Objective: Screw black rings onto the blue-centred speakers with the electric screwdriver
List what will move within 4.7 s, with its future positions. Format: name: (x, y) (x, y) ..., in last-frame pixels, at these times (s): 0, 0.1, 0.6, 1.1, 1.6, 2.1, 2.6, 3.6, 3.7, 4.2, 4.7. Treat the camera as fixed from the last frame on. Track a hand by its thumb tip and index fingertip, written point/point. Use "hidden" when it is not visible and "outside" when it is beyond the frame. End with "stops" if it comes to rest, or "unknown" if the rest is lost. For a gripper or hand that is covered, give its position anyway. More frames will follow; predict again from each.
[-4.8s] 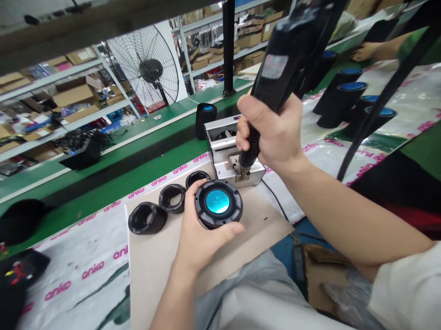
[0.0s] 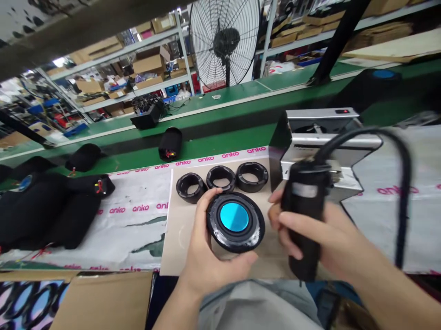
black electric screwdriver: (305, 218) (284, 227) (278, 230) (269, 202) (257, 178) (241, 183) (269, 183) (328, 204) (333, 212) (273, 201) (276, 180)
blue-centred black speaker: (235, 222) (233, 223) (232, 229) (245, 250) (250, 260) (243, 236) (246, 234) (238, 229) (238, 229) (239, 228) (238, 225)
black plastic ring: (252, 174) (252, 174) (252, 174) hidden hidden hidden (249, 176) (259, 205) (260, 221) (246, 227) (239, 221)
left hand: (260, 253)/(218, 191) (260, 250)/(210, 191) (263, 268)/(231, 196) (275, 300)/(243, 206) (273, 313)/(241, 217) (272, 285)/(232, 192) (273, 278)/(233, 196) (247, 286)/(230, 193) (247, 289)/(230, 192) (255, 281)/(258, 210) (249, 276)/(232, 189)
right hand: (271, 209)/(262, 204) (261, 220)/(258, 212) (255, 239)/(254, 230) (240, 215)/(244, 202) (227, 184)/(237, 168) (222, 189)/(224, 160) (249, 185)/(254, 164) (272, 233)/(270, 179) (279, 244)/(264, 185) (270, 234)/(217, 188) (266, 223)/(233, 180)

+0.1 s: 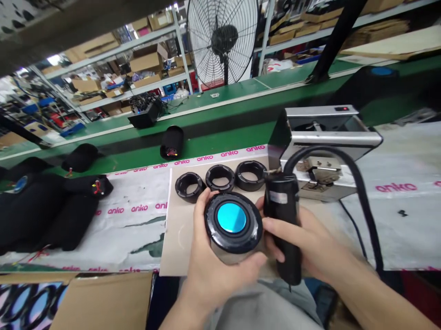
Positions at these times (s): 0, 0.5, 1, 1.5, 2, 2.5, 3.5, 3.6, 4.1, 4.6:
black electric screwdriver: (284, 226) (277, 230) (269, 202) (256, 177) (240, 182) (268, 182) (328, 203) (333, 212) (273, 201) (276, 180)
blue-centred black speaker: (233, 223) (231, 229) (245, 250) (250, 261) (243, 236) (246, 234) (238, 230) (237, 229) (239, 229) (238, 225)
black plastic ring: (251, 172) (251, 172) hidden hidden hidden (248, 175) (258, 205) (259, 221) (246, 227) (238, 221)
left hand: (260, 250)/(209, 191) (263, 268)/(230, 196) (275, 300)/(243, 206) (273, 313)/(241, 217) (273, 285)/(231, 192) (273, 278)/(232, 196) (247, 288)/(229, 193) (248, 290)/(229, 192) (255, 283)/(257, 210) (249, 277)/(231, 188)
right hand: (261, 220)/(257, 211) (254, 239)/(253, 230) (239, 215)/(244, 202) (226, 184)/(236, 167) (221, 188)/(223, 160) (248, 185)/(253, 164) (272, 233)/(270, 178) (279, 244)/(263, 184) (270, 234)/(216, 188) (266, 223)/(232, 180)

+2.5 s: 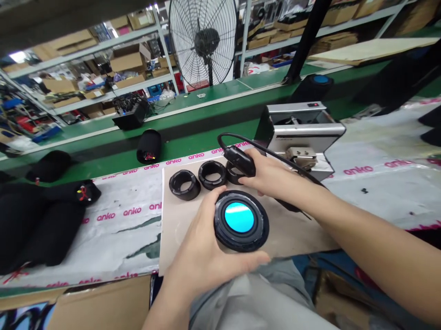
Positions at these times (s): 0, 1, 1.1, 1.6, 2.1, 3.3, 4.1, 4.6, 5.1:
black electric screwdriver: (256, 174) (308, 184) (313, 190) (263, 186) (264, 167) (270, 207) (275, 186) (268, 187) outside
blue-centred black speaker: (241, 221) (234, 217) (233, 217) (235, 216) (233, 213) (233, 215) (234, 216) (235, 213) (264, 201)
black plastic ring: (238, 170) (250, 194) (252, 207) (241, 214) (233, 210) (235, 213) (236, 214) (236, 212) (259, 202)
left hand: (268, 257)/(226, 188) (247, 266)/(223, 185) (248, 269)/(223, 184) (254, 261)/(250, 197) (248, 258)/(225, 181) (216, 232)/(214, 187) (262, 253)/(214, 191) (280, 251)/(220, 181) (302, 229)/(250, 172)
right hand: (239, 178)/(242, 158) (264, 215)/(259, 168) (271, 224)/(253, 173) (263, 216)/(212, 180) (259, 206)/(225, 172) (242, 221)/(232, 187) (253, 240)/(237, 180) (256, 230)/(243, 185) unknown

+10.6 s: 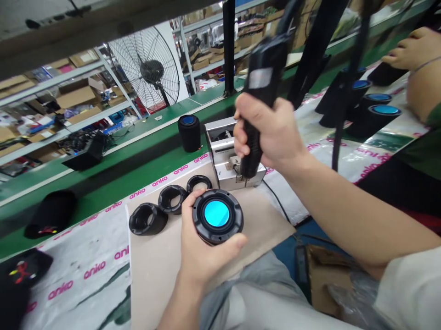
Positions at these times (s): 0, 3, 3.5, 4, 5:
black electric screwdriver: (260, 101) hidden hidden (262, 209) (225, 243)
blue-centred black speaker: (189, 133) (189, 133) (141, 127) (152, 279) (193, 253)
left hand: (243, 230)/(201, 192) (149, 139)/(133, 128) (165, 132)/(140, 117) (187, 322)/(118, 245) (213, 292)/(167, 228)

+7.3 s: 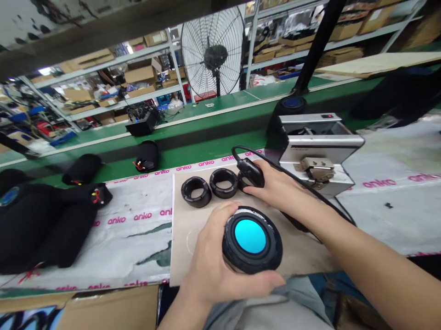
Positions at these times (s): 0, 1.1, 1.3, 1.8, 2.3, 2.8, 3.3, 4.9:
black electric screwdriver: (269, 188) (278, 210) (299, 179) (291, 226) (295, 203) (296, 197) (294, 187) hidden
blue-centred black speaker: (252, 240) (248, 239) (247, 234) (251, 233) (250, 230) (252, 228) (249, 227) (272, 215)
black plastic ring: (248, 181) (256, 232) (250, 230) (253, 232) (253, 227) (260, 224) (250, 224) (269, 216)
left hand: (283, 289)/(236, 206) (293, 305)/(223, 186) (289, 300)/(219, 185) (294, 312)/(225, 186) (298, 315)/(226, 180) (292, 305)/(226, 181) (287, 306)/(223, 183) (293, 229)/(260, 183)
right hand: (245, 185)/(251, 165) (288, 239)/(239, 210) (273, 227)/(248, 187) (259, 256)/(252, 207) (277, 256)/(249, 207) (281, 243)/(261, 197) (274, 245)/(245, 176) unknown

